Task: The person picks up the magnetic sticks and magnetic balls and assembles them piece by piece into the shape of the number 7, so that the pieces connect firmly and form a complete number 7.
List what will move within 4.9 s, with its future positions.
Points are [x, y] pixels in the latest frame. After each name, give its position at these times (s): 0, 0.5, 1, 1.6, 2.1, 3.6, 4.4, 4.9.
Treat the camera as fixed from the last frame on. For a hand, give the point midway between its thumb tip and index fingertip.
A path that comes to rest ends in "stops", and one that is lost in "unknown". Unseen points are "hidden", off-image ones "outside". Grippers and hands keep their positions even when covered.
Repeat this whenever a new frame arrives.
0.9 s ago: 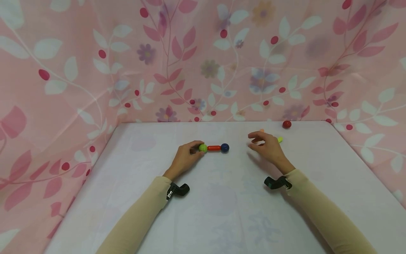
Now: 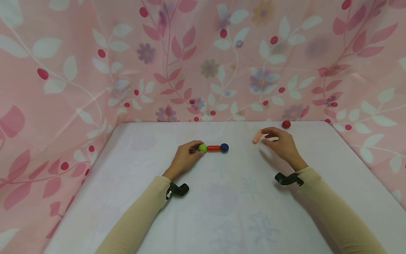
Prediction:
long peach magnetic stick: [258, 136] [258, 136] [258, 136] [258, 137] [259, 136] [251, 139] [240, 148] [235, 154]
right hand: [262, 136] [269, 134] [260, 134] [258, 136] [259, 136] [249, 138] [240, 147] [234, 153]

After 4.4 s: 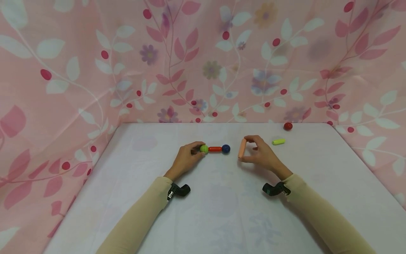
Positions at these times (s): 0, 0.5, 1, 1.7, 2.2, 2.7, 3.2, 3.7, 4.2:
long peach magnetic stick: [242, 149] [237, 155] [233, 158] [228, 162] [226, 163] stops
right hand: [241, 149] [236, 155] [232, 158] [226, 161] [225, 162] stops

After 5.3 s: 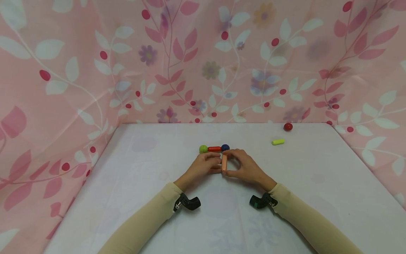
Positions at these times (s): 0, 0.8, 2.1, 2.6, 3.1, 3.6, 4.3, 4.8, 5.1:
right hand: [222, 165] [228, 160] [268, 131] [280, 125] [286, 123] [288, 126] [287, 131] [288, 130] [284, 127]

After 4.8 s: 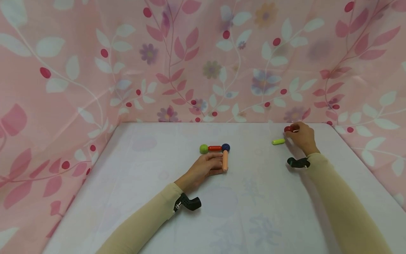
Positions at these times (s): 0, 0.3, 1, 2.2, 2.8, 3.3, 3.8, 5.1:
red magnetic ball: [288, 130] [285, 128] [279, 128] [260, 137] [253, 145] [248, 152] [241, 157] [229, 171]
right hand: [289, 130] [285, 127] [279, 127] [260, 138] [252, 146] [247, 152] [240, 158] [228, 172]

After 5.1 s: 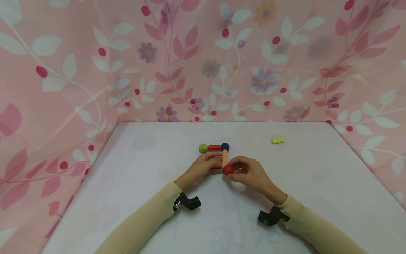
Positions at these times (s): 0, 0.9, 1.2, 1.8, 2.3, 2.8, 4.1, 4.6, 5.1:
right hand: [227, 172] [225, 175] [225, 175] [224, 175] [233, 166] [254, 149] [260, 149] stops

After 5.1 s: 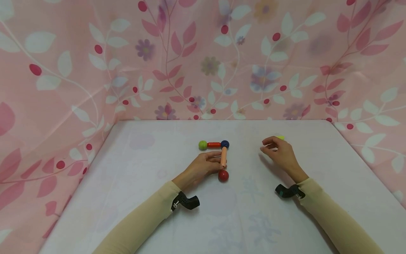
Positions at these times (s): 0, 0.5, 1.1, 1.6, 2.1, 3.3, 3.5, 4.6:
short yellow-green magnetic stick: [280, 138] [278, 139] [277, 139] [274, 141] [262, 142] [229, 162] [225, 165] [222, 176]
right hand: [262, 146] [277, 138] [275, 140] [274, 141] [261, 143] [228, 163] [225, 166] [221, 176]

